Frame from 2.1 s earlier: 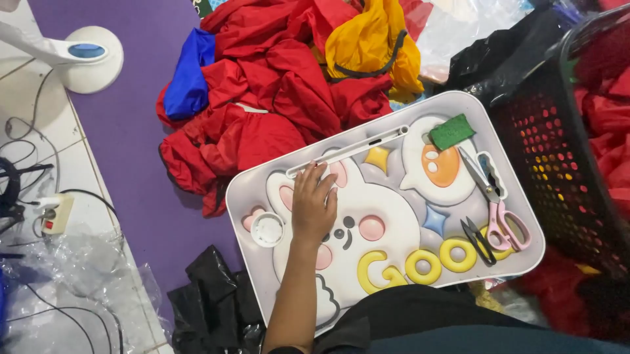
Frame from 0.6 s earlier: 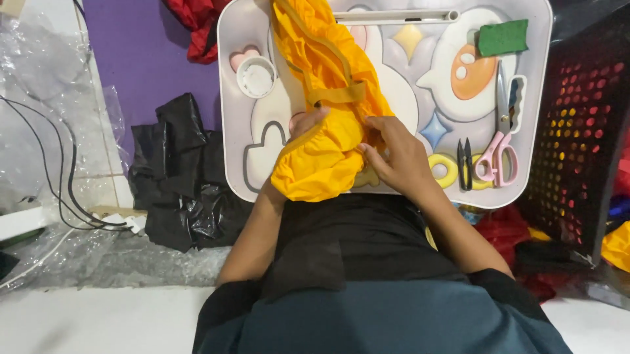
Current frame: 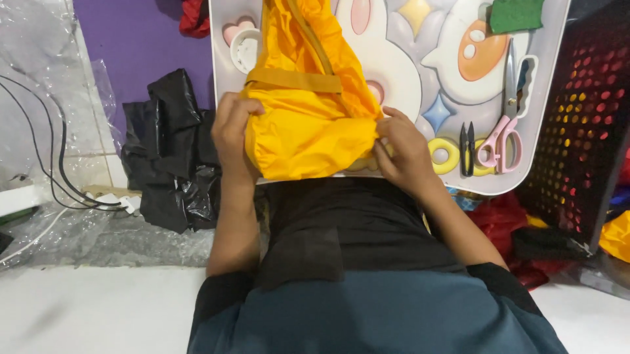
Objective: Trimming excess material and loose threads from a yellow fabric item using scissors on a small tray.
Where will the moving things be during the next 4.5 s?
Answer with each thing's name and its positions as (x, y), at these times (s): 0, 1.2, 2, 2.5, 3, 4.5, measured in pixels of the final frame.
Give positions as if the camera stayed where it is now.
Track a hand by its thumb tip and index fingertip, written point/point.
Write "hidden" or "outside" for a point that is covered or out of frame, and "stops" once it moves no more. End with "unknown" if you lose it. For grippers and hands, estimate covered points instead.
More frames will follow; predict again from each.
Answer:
yellow fabric cover with mustard trim: (310, 108) (346, 109) (343, 113) (323, 117) (335, 128) (331, 134)
left hand: (287, 119)/(263, 119) (265, 46)/(254, 37) (318, 55)/(302, 13) (284, 89)/(280, 67) (304, 80)/(301, 74) (265, 107)/(263, 125)
right hand: (371, 139)/(372, 135) (499, 112)/(485, 108) (426, 117)/(438, 87) (398, 137)/(394, 122) (422, 120)/(419, 108) (526, 104)/(517, 118)

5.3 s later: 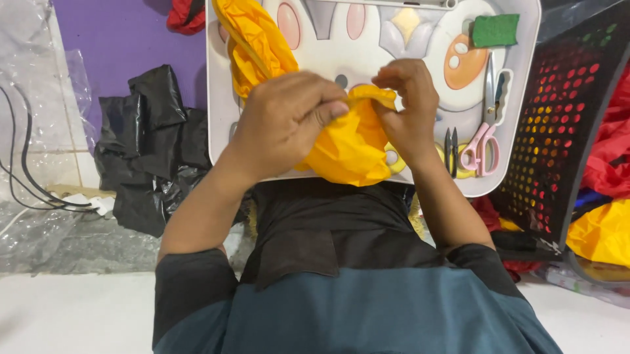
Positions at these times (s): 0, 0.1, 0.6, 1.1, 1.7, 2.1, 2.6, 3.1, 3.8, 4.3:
yellow fabric cover with mustard trim: (340, 133) (333, 122) (331, 134) (333, 131) (337, 138) (341, 134) (333, 118) (306, 142) (296, 120) (315, 143)
left hand: (344, 108)/(342, 103) (326, 81)/(326, 81) (226, 162)/(209, 157) (250, 165)/(219, 163) (246, 148)/(232, 155) (262, 160)/(248, 165) (347, 171)/(341, 147) (250, 162)/(239, 163) (339, 157)/(324, 121) (304, 145)/(307, 137)
right hand: (374, 99)/(384, 75) (381, 83)/(387, 64) (397, 151)/(409, 145) (401, 148)/(415, 144) (424, 133)/(424, 136) (438, 139)/(437, 141) (363, 164)/(364, 163) (370, 149)/(377, 149) (337, 146)/(336, 135) (341, 135)/(336, 119)

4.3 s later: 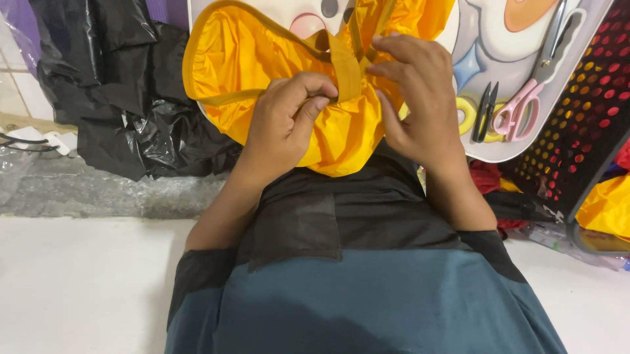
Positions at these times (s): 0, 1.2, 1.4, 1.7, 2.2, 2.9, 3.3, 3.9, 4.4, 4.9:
yellow fabric cover with mustard trim: (340, 103) (346, 102) (346, 112) (340, 86) (369, 102) (400, 106) (439, 109) (530, 124) (511, 134) (506, 153)
left hand: (325, 104)/(331, 93) (356, 108)/(326, 119) (351, 100)/(316, 114) (351, 97)/(347, 85) (477, 118)/(484, 69) (494, 230)/(505, 150) (403, 292)/(412, 186) (538, 98)/(603, 71) (552, 99)/(582, 99) (517, 105)/(572, 70)
right hand: (374, 95)/(374, 73) (375, 98)/(377, 97) (371, 100)/(373, 99) (368, 106)/(371, 104) (399, 99)/(400, 101) (427, 103)/(428, 99) (481, 92)/(481, 90) (608, 98)/outside (552, 96)/(575, 80) (545, 115)/(565, 112)

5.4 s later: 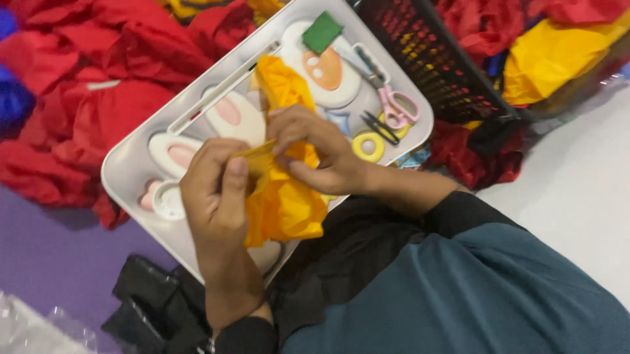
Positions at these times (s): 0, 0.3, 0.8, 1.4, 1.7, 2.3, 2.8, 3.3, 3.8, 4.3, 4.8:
yellow fabric cover with mustard trim: (281, 177) (276, 186) (275, 181) (259, 161) (269, 160) (237, 180) (233, 185) (236, 184) (247, 183) (256, 186) (257, 186)
black thread snips: (380, 129) (380, 129) (380, 129) (380, 129) (380, 129) (380, 129) (374, 125) (369, 129) (323, 121) (282, 141) (288, 136)
left hand: (241, 163)/(252, 161) (260, 172)/(258, 158) (263, 168)/(263, 154) (216, 164)/(209, 149) (215, 169)/(208, 153) (217, 166)/(207, 152) (215, 161)/(205, 149) (216, 159)/(205, 149) (233, 163)/(226, 152) (240, 157)/(238, 149) (243, 158)/(241, 151)
right hand: (282, 162)/(279, 152) (280, 154)/(282, 144) (279, 157)/(272, 139) (315, 141)/(312, 130) (369, 123)/(373, 110) (388, 119)/(399, 111) (374, 139)/(384, 129) (374, 138)/(373, 125) (319, 139)/(311, 113) (280, 153)/(264, 132) (286, 147)/(271, 127)

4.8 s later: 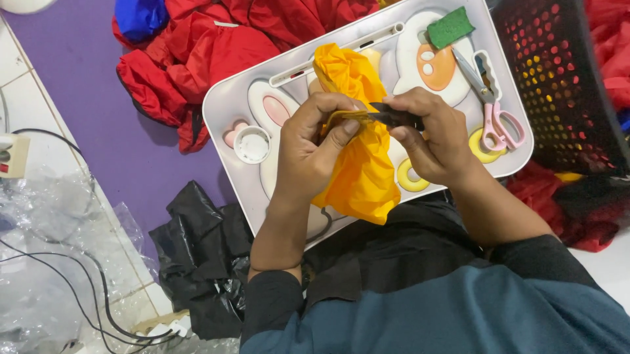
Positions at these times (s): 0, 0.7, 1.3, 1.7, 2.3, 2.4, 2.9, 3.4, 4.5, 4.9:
yellow fabric cover with mustard trim: (358, 152) (359, 157) (358, 159) (359, 149) (365, 164) (363, 160) (359, 149) (358, 149) stops
black thread snips: (394, 117) (393, 121) (379, 124) (399, 122) (407, 108) (400, 110) (393, 122) (389, 122) (379, 122) (382, 124)
right hand: (395, 126)/(388, 101) (394, 127)/(387, 101) (388, 127)/(379, 104) (407, 127)/(403, 98) (379, 107)/(385, 93) (378, 113)/(394, 87) (383, 129)/(390, 101) (383, 127)/(386, 101) (387, 123)/(387, 104) (391, 128)/(392, 105)

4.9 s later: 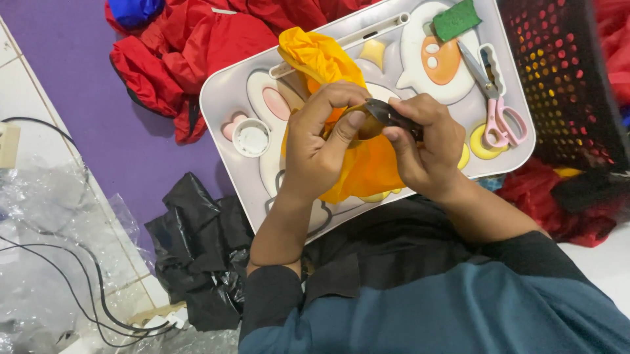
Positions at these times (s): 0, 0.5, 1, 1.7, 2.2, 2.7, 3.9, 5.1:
yellow fabric cover with mustard trim: (357, 146) (361, 146) (358, 137) (337, 155) (308, 167) (307, 163) (328, 135) (340, 144)
black thread snips: (393, 117) (392, 114) (432, 94) (430, 123) (429, 129) stops
pink-handled scissors: (491, 93) (491, 93) (491, 93) (491, 93) (488, 99) (483, 96) (421, 110) (409, 105)
left hand: (362, 110)/(372, 109) (361, 112)/(375, 111) (346, 112)/(350, 102) (319, 115)/(326, 108) (301, 123)/(293, 114) (293, 119)/(287, 105) (325, 113)/(312, 102) (338, 117)/(333, 98)
right hand: (395, 122)/(396, 98) (394, 121)/(396, 98) (430, 105)/(435, 77) (430, 127)/(442, 112) (495, 139)/(514, 132) (497, 135)/(512, 125) (436, 171)/(448, 117) (445, 116)/(454, 104)

